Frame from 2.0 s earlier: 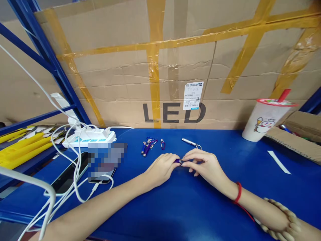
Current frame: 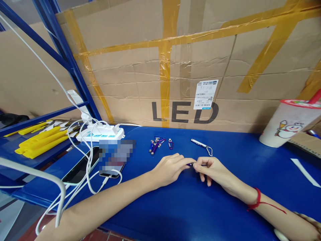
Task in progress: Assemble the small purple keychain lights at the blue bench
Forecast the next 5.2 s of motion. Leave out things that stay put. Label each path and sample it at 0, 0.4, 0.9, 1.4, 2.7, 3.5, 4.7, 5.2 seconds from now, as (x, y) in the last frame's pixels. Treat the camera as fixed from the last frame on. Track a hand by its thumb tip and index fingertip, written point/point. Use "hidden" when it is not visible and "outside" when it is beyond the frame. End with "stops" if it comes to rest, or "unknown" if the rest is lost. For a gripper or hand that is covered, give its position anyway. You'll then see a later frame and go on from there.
left hand: (189, 166)/(194, 162) (187, 164)/(191, 162) (186, 162)/(190, 162) (188, 169)/(190, 169) (189, 165)/(189, 163) (190, 170)/(195, 164) (188, 165)/(190, 165) (188, 164)/(190, 164)
right hand: (189, 166)/(196, 170) (189, 163)/(192, 168) (196, 164)/(191, 161) (193, 166)/(194, 167) (189, 167)/(190, 165) (190, 172)/(196, 173) (190, 168)/(196, 174) (188, 165)/(196, 174)

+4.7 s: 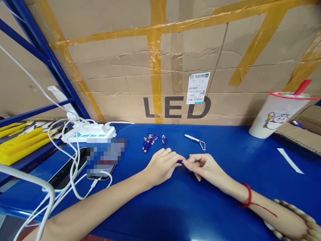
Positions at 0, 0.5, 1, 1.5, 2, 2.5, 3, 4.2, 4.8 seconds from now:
right hand: (182, 165)/(189, 170) (181, 162)/(189, 170) (181, 165)/(184, 169) (181, 164)/(185, 169) (182, 160)/(185, 163) (184, 160)/(184, 159) (186, 161)/(185, 161) (183, 162)/(186, 166) (181, 165)/(189, 171)

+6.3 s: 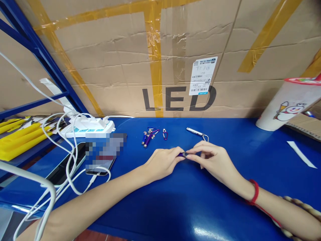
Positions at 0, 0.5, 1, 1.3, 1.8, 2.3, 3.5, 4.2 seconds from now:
right hand: (187, 156)/(187, 154) (187, 154)/(189, 153) (186, 158)/(187, 160) (185, 158)/(187, 161) (185, 158)/(188, 163) (184, 157)/(188, 163) (187, 157)/(187, 158) (184, 158)/(189, 165)

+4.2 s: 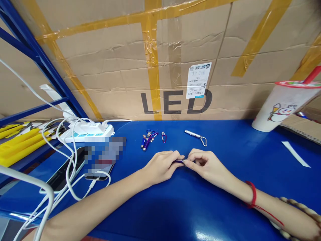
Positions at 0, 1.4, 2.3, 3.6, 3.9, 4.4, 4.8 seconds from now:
left hand: (182, 163)/(181, 163) (181, 159)/(184, 157) (180, 161)/(186, 158) (181, 162)/(184, 160) (181, 163)/(182, 162) (181, 159)/(184, 157) (181, 160)/(183, 160)
right hand: (182, 161)/(188, 168) (187, 157)/(186, 155) (185, 158)/(187, 161) (184, 160)/(186, 161) (183, 162)/(188, 167) (184, 158)/(186, 159) (188, 159)/(186, 158)

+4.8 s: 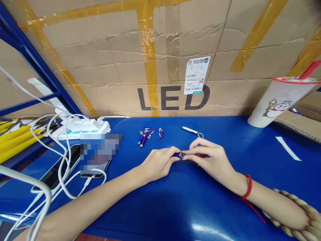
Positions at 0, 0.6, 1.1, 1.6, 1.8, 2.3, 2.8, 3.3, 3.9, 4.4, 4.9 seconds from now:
left hand: (178, 156)/(180, 156) (179, 161)/(179, 160) (180, 159)/(180, 156) (178, 154)/(180, 151) (177, 153)/(180, 151) (178, 158)/(178, 158) (179, 160)/(179, 159) (179, 159)/(182, 156) (178, 155)/(180, 153) (179, 158)/(182, 157) (179, 162)/(177, 162)
right hand: (185, 155)/(183, 154) (180, 159)/(187, 162) (180, 156)/(187, 161) (183, 151)/(186, 158) (183, 153)/(182, 150) (184, 156)/(184, 158) (180, 159)/(187, 162) (180, 156)/(188, 162) (182, 154)/(183, 153) (189, 153)/(185, 154) (188, 157)/(186, 159)

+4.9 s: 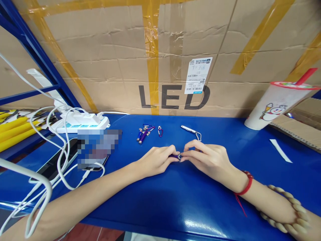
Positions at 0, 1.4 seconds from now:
small purple keychain light with metal ring: (176, 157) (175, 148)
left hand: (177, 158)/(174, 159) (176, 150)/(180, 148)
right hand: (186, 154)/(183, 156) (178, 146)/(179, 150)

